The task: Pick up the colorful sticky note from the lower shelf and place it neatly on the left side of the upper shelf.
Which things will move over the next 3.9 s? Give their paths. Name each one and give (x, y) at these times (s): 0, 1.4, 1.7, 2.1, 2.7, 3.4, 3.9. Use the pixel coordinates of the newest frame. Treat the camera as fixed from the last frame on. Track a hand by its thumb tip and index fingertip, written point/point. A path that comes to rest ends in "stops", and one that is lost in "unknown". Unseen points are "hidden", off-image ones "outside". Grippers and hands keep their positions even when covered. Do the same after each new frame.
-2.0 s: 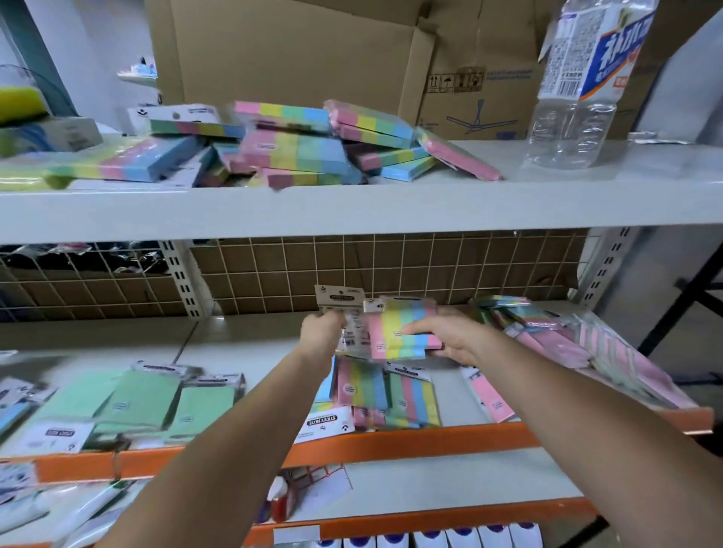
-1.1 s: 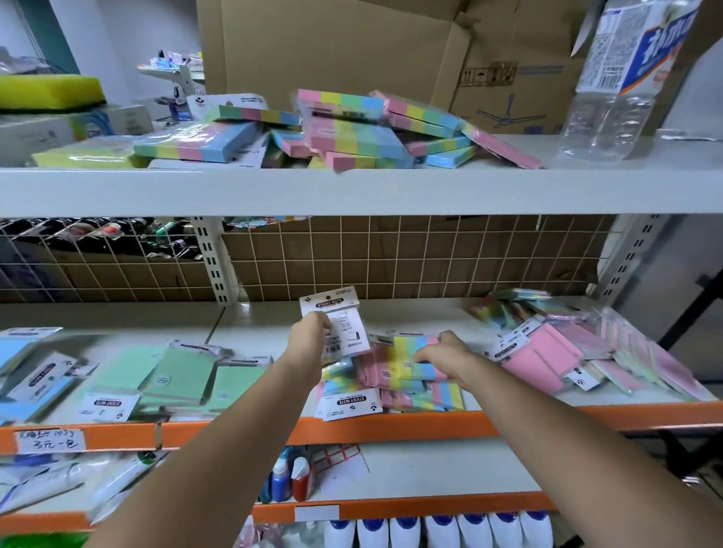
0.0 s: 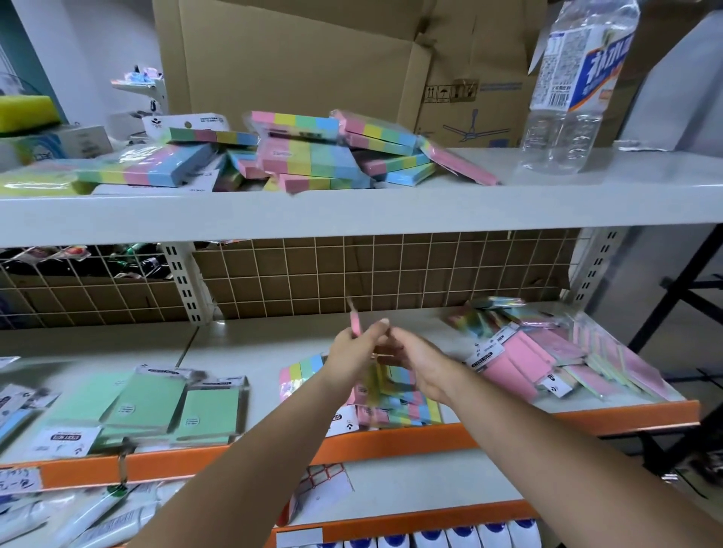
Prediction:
striped sticky note pack with white label: (357, 328) (297, 382) (323, 378) (323, 385) (321, 386) (312, 384) (312, 385)
yellow-edged striped sticky note pack: hidden (397, 378) (383, 380) (400, 389) (404, 394) stops
left hand: (380, 324)/(376, 336) (284, 375)/(283, 377) (312, 366)/(299, 368) (316, 373)/(282, 375) (307, 357)/(282, 360) (313, 361)/(291, 360) (310, 356)/(284, 355)
right hand: (381, 328)/(365, 348) (391, 386)/(408, 358) (376, 387)/(391, 363) (381, 371)/(401, 360) (387, 376)/(412, 386) (413, 388)/(416, 390) (420, 390)/(424, 387)

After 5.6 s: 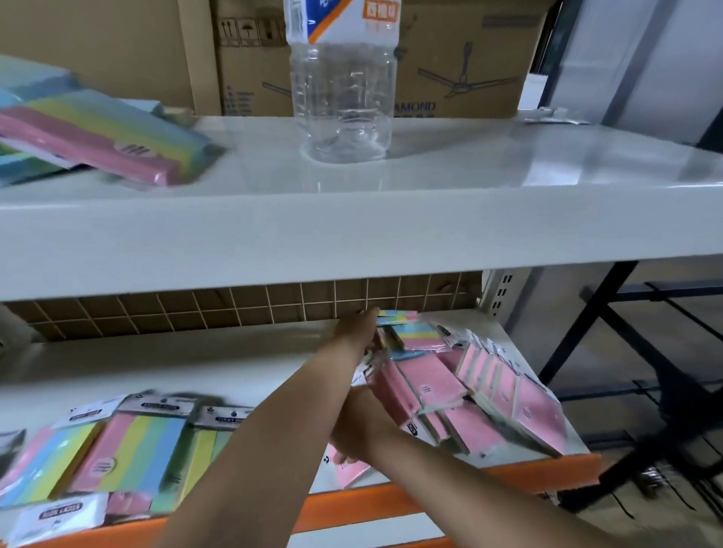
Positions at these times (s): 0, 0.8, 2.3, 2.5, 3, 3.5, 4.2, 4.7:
small five-color sticky note pack: (394, 318) (386, 317) (290, 333) (250, 339) (95, 400) (90, 421) (118, 412) (124, 409)
rainbow striped sticky note pack: (418, 336) (418, 336) (328, 338) (274, 337) (124, 412) (117, 444) (151, 438) (167, 437)
left hand: (376, 308)/(381, 328) (374, 311)/(382, 319) (289, 341)/(293, 341) (245, 346)/(244, 348) (34, 419)/(29, 413) (29, 444)/(24, 443) (34, 433)/(42, 403) (53, 444)/(88, 400)
right hand: (337, 422)/(338, 431) (338, 408)/(338, 390) (346, 321)/(351, 316) (291, 352)/(301, 361) (136, 416)/(149, 402) (109, 459)/(125, 440) (121, 462)/(162, 436) (167, 451)/(179, 423)

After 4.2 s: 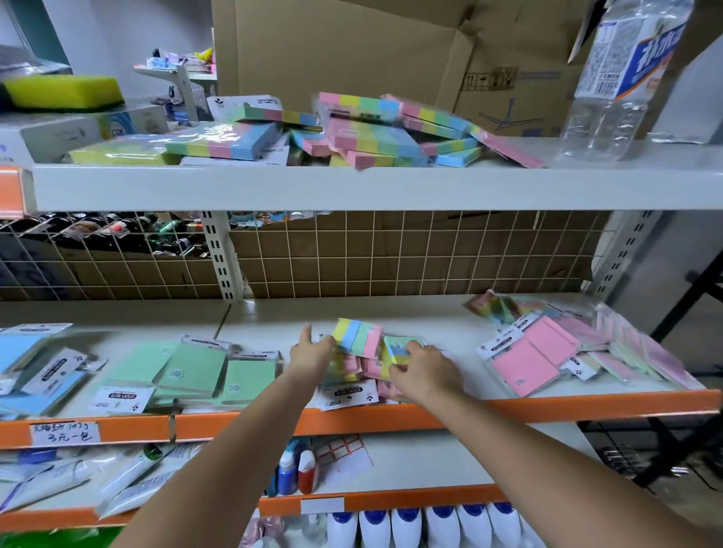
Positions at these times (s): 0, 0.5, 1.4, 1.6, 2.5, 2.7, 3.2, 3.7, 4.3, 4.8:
small five-color sticky note pack: (357, 338) (364, 335) (377, 340) stops
rainbow striped sticky note pack: (396, 351) (400, 355) (396, 368) stops
small pastel striped sticky note pack: hidden hidden hidden hidden (554, 307) (553, 305) (552, 302) (537, 299) (532, 301) (530, 286)
small five-color sticky note pack: hidden hidden hidden hidden hidden (513, 304) (516, 301) (508, 301) (504, 301) (496, 286)
pink, yellow and blue sticky note pack: hidden hidden hidden hidden hidden (502, 299) (504, 296) (498, 296) (498, 295) (493, 283)
left hand: (327, 340)/(311, 327) (347, 345)/(338, 328) (373, 352)/(363, 343) (382, 360)/(375, 343) (465, 320)/(441, 304) (500, 315)/(473, 308) (521, 299)/(511, 321) (519, 294)/(507, 299) (530, 294)/(499, 313) (513, 299)/(498, 301)
right hand: (395, 359)/(407, 350) (419, 356)/(412, 344) (412, 362)/(392, 342) (414, 359)/(399, 350) (496, 319)/(487, 304) (538, 306)/(530, 306) (568, 306)/(569, 308) (538, 317)/(539, 313) (529, 319)/(525, 313) (524, 299)/(523, 310)

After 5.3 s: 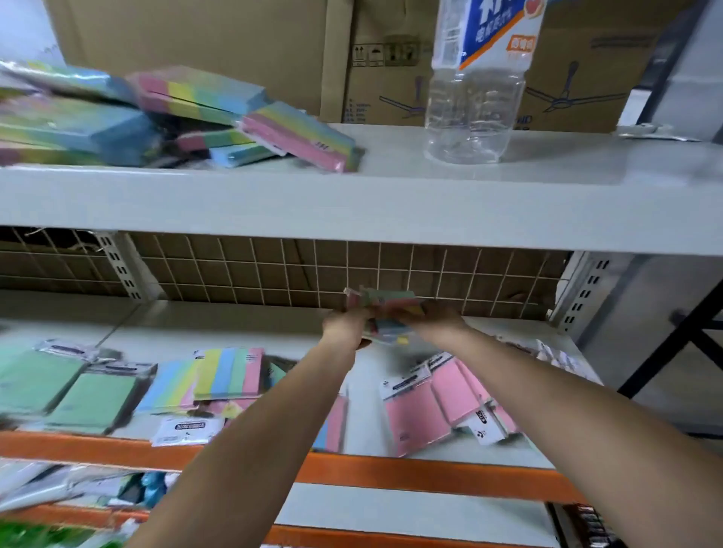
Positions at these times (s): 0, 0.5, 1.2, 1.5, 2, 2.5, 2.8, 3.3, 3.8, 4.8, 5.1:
small pastel striped sticky note pack: (392, 315) (324, 325) (313, 374) (296, 378) (296, 390) (300, 394) (308, 400) (324, 414) (318, 415) (332, 428) (332, 428)
small five-color sticky note pack: (360, 311) (274, 326) (177, 347) (179, 355) (186, 363) (186, 359) (187, 354) (185, 353) (180, 363) (214, 361) (259, 362)
pink, yellow and blue sticky note pack: (351, 303) (261, 313) (129, 335) (131, 341) (141, 346) (140, 339) (142, 336) (140, 335) (132, 347) (171, 342) (178, 356)
left hand: (379, 312)/(369, 317) (292, 332)/(290, 333) (144, 344)/(143, 350) (143, 357)/(146, 361) (154, 358)/(158, 364) (151, 352)/(159, 359) (152, 349)/(157, 356) (149, 348)/(149, 353) (148, 356)/(148, 364) (184, 352)/(179, 357) (149, 353)/(166, 352)
right hand: (388, 308)/(404, 318) (320, 315)/(347, 320) (320, 375)/(323, 367) (313, 381)/(303, 380) (303, 394)/(309, 396) (307, 390)/(316, 394) (316, 392)/(322, 399) (325, 404)/(337, 412) (300, 409)/(324, 416) (226, 352)/(238, 374) (276, 365)/(272, 363)

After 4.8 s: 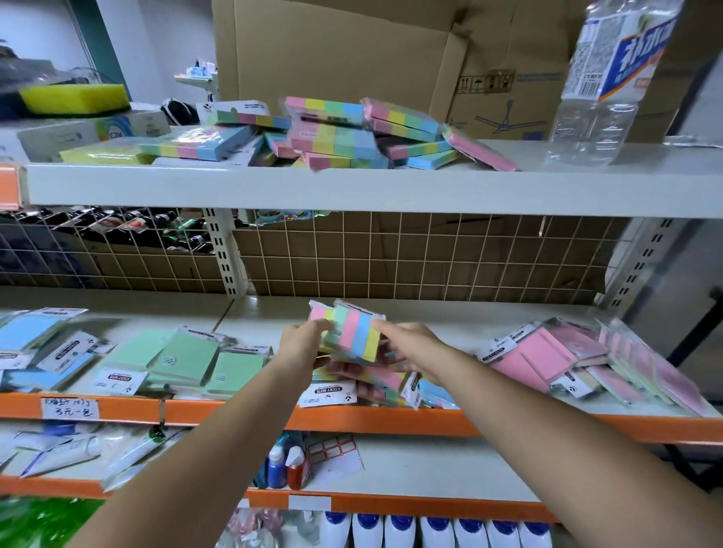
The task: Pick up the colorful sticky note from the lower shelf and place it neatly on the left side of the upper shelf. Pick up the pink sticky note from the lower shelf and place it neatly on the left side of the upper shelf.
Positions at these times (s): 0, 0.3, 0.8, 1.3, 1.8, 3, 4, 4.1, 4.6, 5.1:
small five-color sticky note pack: (355, 332) (380, 336) (405, 350) (411, 361) (411, 362) (405, 362) stops
pink, yellow and blue sticky note pack: (323, 316) (324, 329) (306, 336) (314, 341) stops
pink sticky note pack: (546, 353) (546, 353) (546, 353) (546, 353) (546, 353) (542, 359) (554, 345) (552, 343) (552, 337) (562, 337)
pink sticky note pack: (519, 369) (519, 369) (519, 369) (519, 369) (519, 369) (519, 369) (547, 351) (545, 350) stops
bunch of pink sticky note packs: (624, 364) (624, 364) (624, 364) (624, 364) (624, 364) (624, 364) (601, 352) (599, 350) (602, 341) (617, 338)
left hand: (334, 324)/(325, 330) (301, 327)/(309, 327) (283, 332)/(286, 335) (305, 350)/(299, 357) (306, 342)/(298, 348) (495, 339)/(475, 352) (574, 386)/(525, 331) (570, 382)/(523, 328) (568, 371)/(527, 324) (552, 330)/(541, 305)
right hand: (369, 323)/(374, 343) (397, 338)/(390, 337) (425, 355)/(413, 353) (427, 357)/(431, 366) (429, 358)/(435, 363) (538, 338)/(541, 342) (624, 359)/(640, 352) (628, 362)/(636, 347) (625, 351)/(624, 346) (653, 333)/(635, 331)

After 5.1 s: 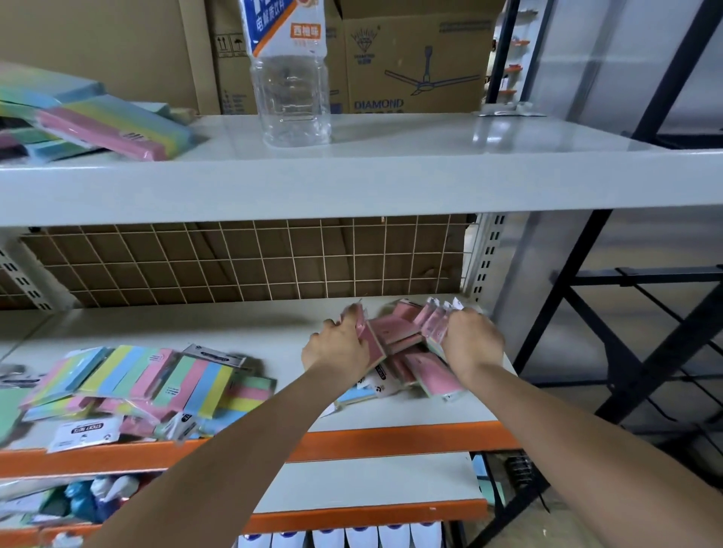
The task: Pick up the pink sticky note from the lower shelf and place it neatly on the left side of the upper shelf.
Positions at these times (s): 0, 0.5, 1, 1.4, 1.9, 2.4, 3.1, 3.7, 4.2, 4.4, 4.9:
pink sticky note pack: (371, 341) (391, 330) (373, 329) (375, 332) (368, 343) (352, 346) (377, 366) (381, 351) (381, 361) (393, 360) (426, 395)
pink sticky note pack: (360, 350) (359, 351) (358, 353) (349, 358) (336, 373) (325, 378) (356, 398) (359, 377) (361, 393) (354, 396) (352, 392)
bunch of pink sticky note packs: (418, 340) (421, 343) (436, 330) stops
left hand: (358, 335)/(355, 305) (369, 355)/(371, 306) (370, 367)/(351, 333) (351, 331)/(331, 335) (349, 348)/(339, 354) (337, 357)/(328, 352) (367, 373)/(365, 365) (369, 355)/(365, 347) (370, 376)/(365, 370) (349, 388)/(355, 378) (339, 388)/(339, 379)
right hand: (469, 329)/(458, 327) (430, 338)/(409, 304) (384, 335)/(378, 313) (376, 345)/(396, 323) (369, 362)/(373, 327) (389, 330)/(386, 357) (387, 332)/(408, 359) (395, 331)/(417, 355) (390, 365)/(395, 361) (413, 366)/(411, 352) (454, 385)/(430, 365)

